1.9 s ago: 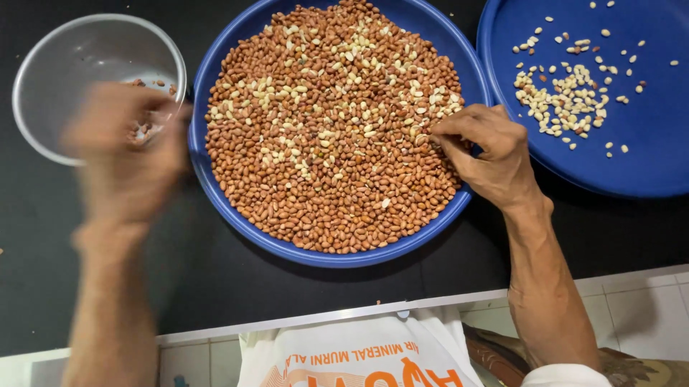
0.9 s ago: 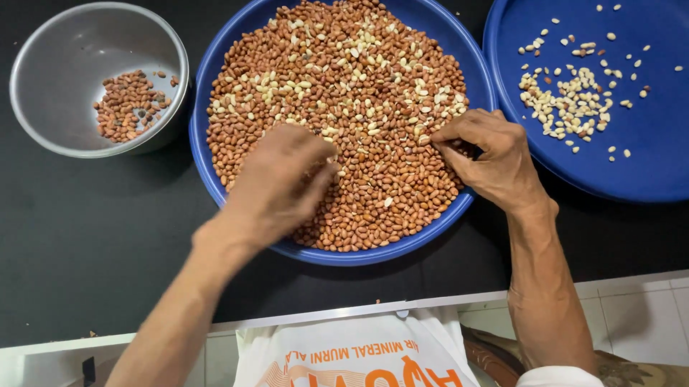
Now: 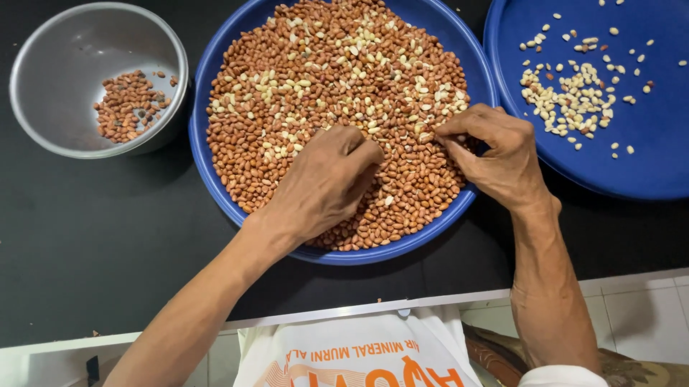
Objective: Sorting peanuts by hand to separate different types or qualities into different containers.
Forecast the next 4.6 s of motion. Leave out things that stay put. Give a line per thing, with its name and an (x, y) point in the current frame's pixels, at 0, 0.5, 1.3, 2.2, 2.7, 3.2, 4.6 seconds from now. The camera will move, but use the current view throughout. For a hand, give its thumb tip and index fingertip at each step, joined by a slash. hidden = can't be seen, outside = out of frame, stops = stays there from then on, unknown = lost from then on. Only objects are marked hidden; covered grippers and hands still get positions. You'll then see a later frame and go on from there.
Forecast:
left hand: (370, 165)/(379, 164) (395, 180)/(405, 175) (225, 126)/(227, 116) (363, 186)/(379, 178) (340, 166)/(346, 164) (52, 91)/(48, 86) (313, 164)/(309, 161)
right hand: (441, 138)/(436, 134) (442, 135)/(436, 132) (418, 188)/(416, 180) (423, 171)/(419, 166) (425, 166)/(420, 161) (595, 83)/(612, 70) (550, 84)/(571, 69)

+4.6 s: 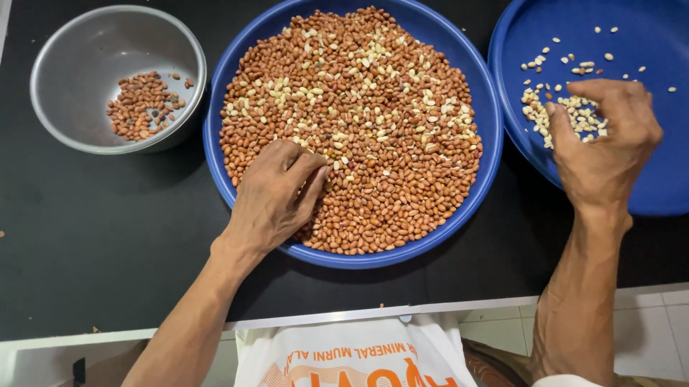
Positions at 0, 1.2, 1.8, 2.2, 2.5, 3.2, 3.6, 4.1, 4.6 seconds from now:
pale peeled peanut: hidden hidden hidden (470, 166) (491, 143) hidden hidden hidden hidden
left hand: (325, 169)/(321, 166) (314, 161)/(317, 161) (315, 164)/(318, 163) (315, 164)/(318, 164) (314, 163)/(314, 163) (312, 165)/(313, 166) (313, 166)/(317, 165) (337, 176)/(345, 170) (325, 165)/(327, 164)
right hand: (551, 103)/(571, 90) (440, 144)/(436, 139) (431, 156)/(430, 152) (467, 168)/(466, 164) (488, 145)/(491, 140) (388, 176)/(380, 164) (352, 180)/(349, 179) (373, 178)/(373, 176) (432, 163)/(436, 154)

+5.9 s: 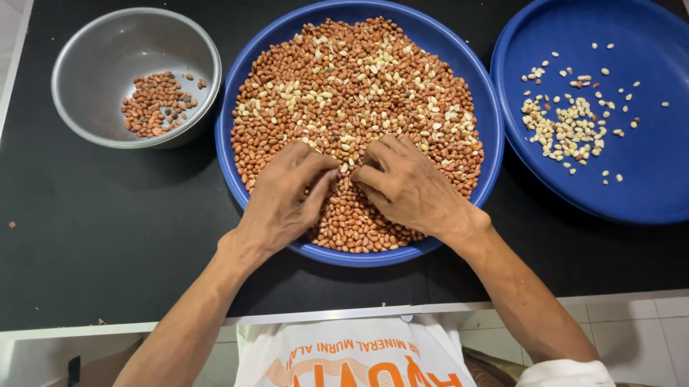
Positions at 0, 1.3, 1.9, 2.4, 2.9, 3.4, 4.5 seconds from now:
left hand: (336, 174)/(341, 167) (122, 75)/(127, 68) (376, 193)/(374, 190) (375, 197)/(372, 193) (326, 154)/(336, 144) (246, 122)/(253, 116) (319, 158)/(321, 153)
right hand: (360, 183)/(362, 183) (611, 113)/(618, 106) (419, 159)/(411, 155) (415, 164)/(412, 160) (391, 176)/(391, 173) (459, 161)/(460, 156) (424, 153)/(419, 141)

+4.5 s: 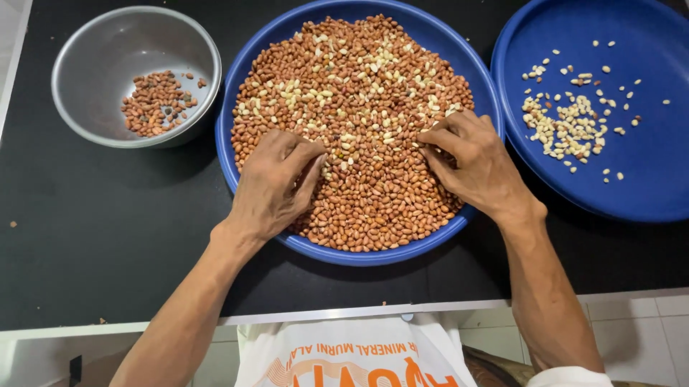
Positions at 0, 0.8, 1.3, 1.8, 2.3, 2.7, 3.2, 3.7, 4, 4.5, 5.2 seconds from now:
pale peeled peanut: (418, 145) (441, 151) (444, 149) hidden hidden hidden hidden hidden hidden hidden hidden
left hand: (320, 157)/(322, 152) (319, 159)/(323, 155) (333, 168)/(341, 162) (368, 192)/(369, 191) (312, 159)/(313, 157) (163, 103)/(170, 93) (348, 187)/(340, 186) (329, 173)/(337, 170) (301, 154)/(309, 148) (302, 157)/(309, 153) (303, 154)/(310, 153)
right hand: (424, 152)/(419, 140) (446, 154)/(451, 133) (439, 151)/(440, 140) (437, 151)/(441, 141) (488, 129)/(496, 122) (607, 110)/(605, 100) (410, 161)/(412, 155) (443, 145)/(439, 139) (402, 156)/(397, 149) (375, 162)/(375, 157) (412, 164)/(416, 154)

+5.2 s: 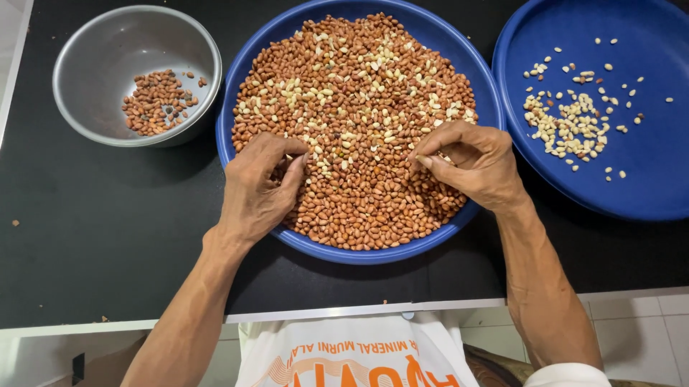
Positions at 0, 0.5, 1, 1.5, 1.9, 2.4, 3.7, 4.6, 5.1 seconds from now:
pale peeled peanut: (420, 158) (394, 154) hidden hidden hidden hidden hidden hidden hidden
left hand: (303, 153)/(310, 152) (305, 154)/(308, 153) (306, 154)/(306, 156) (210, 108)/(210, 109) (293, 160)/(305, 146) (382, 200)/(383, 200) (300, 145)/(301, 145) (236, 130)/(254, 126) (369, 170)/(372, 166)
right hand: (413, 163)/(416, 152) (396, 150)/(391, 148) (390, 136)/(389, 135) (524, 106)/(521, 99) (488, 117)/(492, 106) (423, 140)/(422, 129) (382, 152)/(384, 152) (478, 131)/(475, 121) (391, 156)/(387, 149)

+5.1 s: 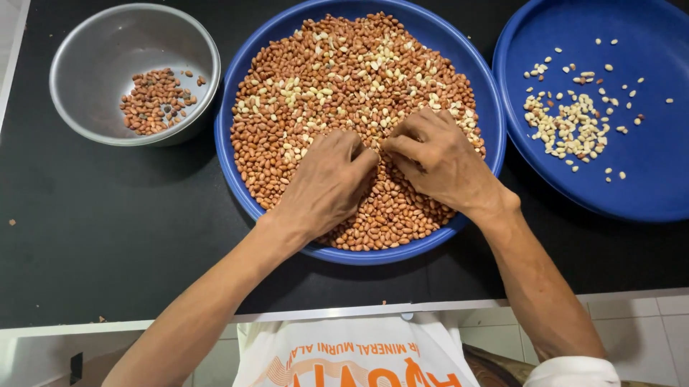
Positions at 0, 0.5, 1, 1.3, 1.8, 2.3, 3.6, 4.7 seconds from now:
left hand: (369, 169)/(372, 165) (288, 139)/(294, 135) (89, 76)/(77, 71) (272, 141)/(279, 136) (314, 158)/(318, 155) (319, 160)/(320, 157) (320, 161)/(324, 159) (341, 180)/(345, 176)
right hand: (391, 155)/(387, 149) (439, 147)/(436, 138) (613, 111)/(627, 87) (422, 153)/(421, 142) (349, 168)/(346, 165) (385, 163)/(381, 147) (364, 163)/(369, 160) (400, 136)/(391, 137)

